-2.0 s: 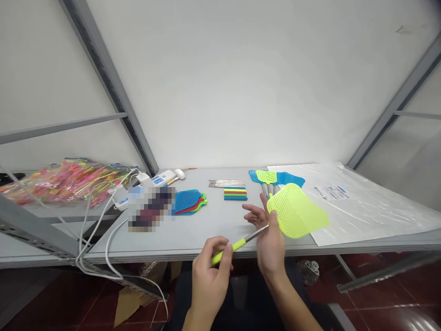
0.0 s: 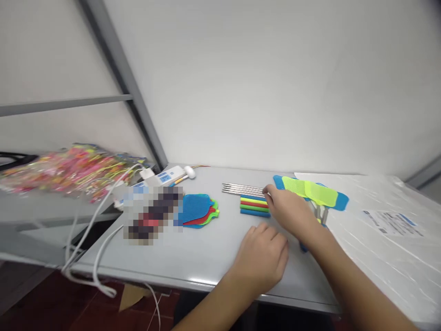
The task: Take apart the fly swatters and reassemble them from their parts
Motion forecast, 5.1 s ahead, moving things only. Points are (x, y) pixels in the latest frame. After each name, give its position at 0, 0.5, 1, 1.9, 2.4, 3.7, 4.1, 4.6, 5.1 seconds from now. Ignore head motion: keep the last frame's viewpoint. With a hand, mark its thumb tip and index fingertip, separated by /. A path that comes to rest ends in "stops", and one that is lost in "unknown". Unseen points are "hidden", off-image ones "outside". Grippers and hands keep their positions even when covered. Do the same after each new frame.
telescopic metal rod: (243, 185) (238, 186) (240, 184) (319, 188) (323, 237) (285, 242) (263, 251) (206, 248) (179, 227)
blue handle grip: (255, 213) (255, 213) (255, 213) (253, 239) (233, 229) (249, 252) (244, 260) (213, 272) (182, 284)
left hand: (284, 246)/(284, 251) (213, 227)/(217, 230) (234, 229)/(237, 228) (254, 236)/(255, 230) (225, 232)/(222, 234) (248, 260)/(243, 271) (244, 271)/(247, 283) (212, 256)/(216, 265) (176, 234)/(187, 244)
right hand: (268, 195)/(266, 195) (241, 185)/(241, 188) (242, 186)/(242, 187) (305, 198)/(295, 196) (315, 241)/(306, 233) (303, 219)/(294, 232) (305, 200)/(295, 236) (223, 192)/(213, 218) (185, 227)/(191, 195)

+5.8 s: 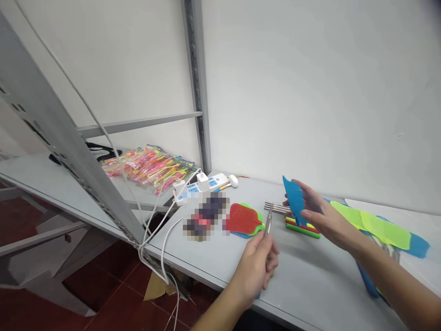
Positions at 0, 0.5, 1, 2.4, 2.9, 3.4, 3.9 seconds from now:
telescopic metal rod: (268, 225) (320, 202) (336, 227) (330, 230) (337, 237) (319, 244) (333, 232)
blue handle grip: hidden hidden hidden hidden (325, 258) (308, 256) (302, 257)
blue swatter head: (294, 200) (359, 194) (377, 202) (364, 205) (357, 208) (352, 215) (370, 206)
left hand: (272, 233)/(275, 250) (326, 209)/(322, 224) (332, 236)/(336, 250) (330, 235)/(325, 251) (342, 239)/(342, 261) (327, 230)/(339, 249) (330, 229)/(331, 247)
right hand: (299, 208)/(291, 184) (367, 190)/(362, 205) (374, 203)/(380, 225) (356, 207)/(366, 225) (349, 214)/(361, 233) (336, 223)/(346, 240) (354, 212)/(376, 240)

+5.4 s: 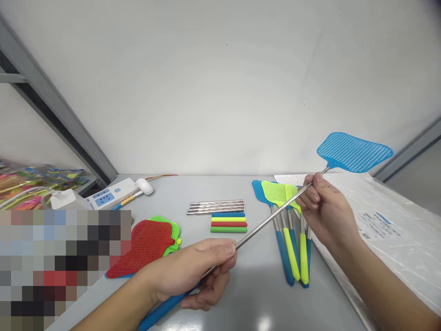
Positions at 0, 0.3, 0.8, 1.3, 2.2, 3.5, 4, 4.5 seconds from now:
telescopic metal rod: (265, 222) (268, 219) (292, 205) (302, 201) (319, 170) (212, 328) (326, 305) (246, 268)
blue handle grip: (163, 310) (162, 311) (157, 308) (158, 312) hidden hidden (128, 295) hidden
blue swatter head: (354, 152) (353, 149) (402, 131) (421, 116) outside hidden hidden (429, 241)
left hand: (234, 249)/(223, 273) (236, 247)/(223, 270) (232, 246)/(218, 270) (238, 248)/(224, 275) (226, 244)/(213, 268) unknown
right hand: (316, 174)/(307, 181) (270, 210)/(265, 219) (304, 185)/(295, 195) (291, 199)/(280, 209) (302, 180)/(291, 189) (404, 259)/(426, 305) (348, 246)/(333, 266) (390, 229)/(355, 212)

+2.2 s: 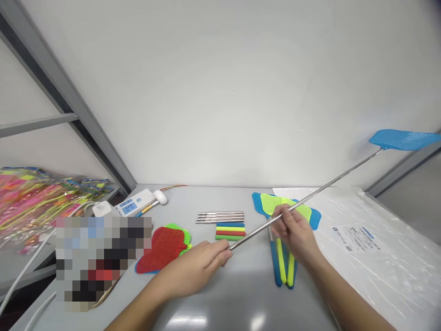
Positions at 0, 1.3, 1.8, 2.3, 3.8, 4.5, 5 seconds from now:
telescopic metal rod: (296, 205) (225, 292) (272, 279) (237, 263) (255, 261) (311, 237) (288, 225)
blue handle grip: hidden hidden (168, 289) hidden (210, 272) (311, 256) (294, 250)
blue swatter head: (404, 140) outside outside (368, 255) (320, 248) (322, 208) (289, 201)
right hand: (290, 204)/(281, 210) (354, 270)/(359, 301) (314, 259)/(300, 272) (348, 248)/(327, 233) (279, 254)/(270, 242) (312, 235)/(317, 259) (289, 227)/(292, 244)

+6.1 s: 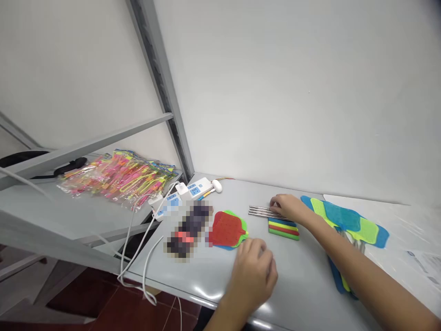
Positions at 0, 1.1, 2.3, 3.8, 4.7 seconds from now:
telescopic metal rod: (267, 209) (389, 258) (337, 245) (338, 254) (344, 261)
green handle grip: (283, 234) (286, 248) (289, 236) stops
red handle grip: (283, 230) (283, 230) (317, 231) (282, 271) (286, 287)
left hand: (271, 262)/(271, 264) (278, 248)/(281, 240) (283, 235)/(283, 238) (287, 278)/(292, 279) (301, 285)/(306, 298)
right hand: (273, 206)/(273, 209) (378, 261)/(369, 255) (333, 247)/(329, 239) (346, 234)/(345, 268) (345, 239)/(351, 269)

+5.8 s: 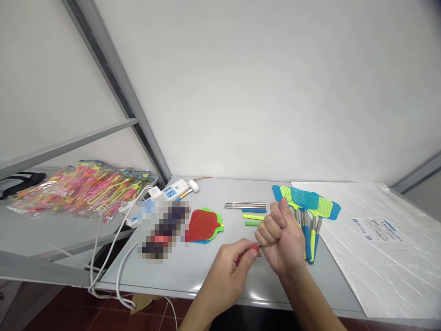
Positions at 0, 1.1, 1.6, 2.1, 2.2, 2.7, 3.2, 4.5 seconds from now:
telescopic metal rod: (262, 244) (160, 276) (173, 259) (261, 243) (282, 248) (301, 268) (292, 278) outside
red handle grip: (247, 252) (148, 330) (162, 300) (251, 292) hidden hidden hidden hidden
red swatter head: (202, 224) (192, 231) (202, 220) (296, 211) (312, 210) (343, 222) (330, 233) outside
left hand: (256, 248)/(259, 261) (157, 282)/(171, 288) (168, 266)/(179, 276) (261, 252)/(270, 257) (283, 258)/(291, 263) (303, 279)/(311, 284) (290, 289)/(300, 304) unknown
right hand: (286, 197)/(281, 225) (192, 246)/(195, 226) (215, 226)/(208, 219) (312, 214)/(310, 201) (334, 215)/(328, 201) (376, 239)/(368, 218) (359, 248)/(351, 226) unknown

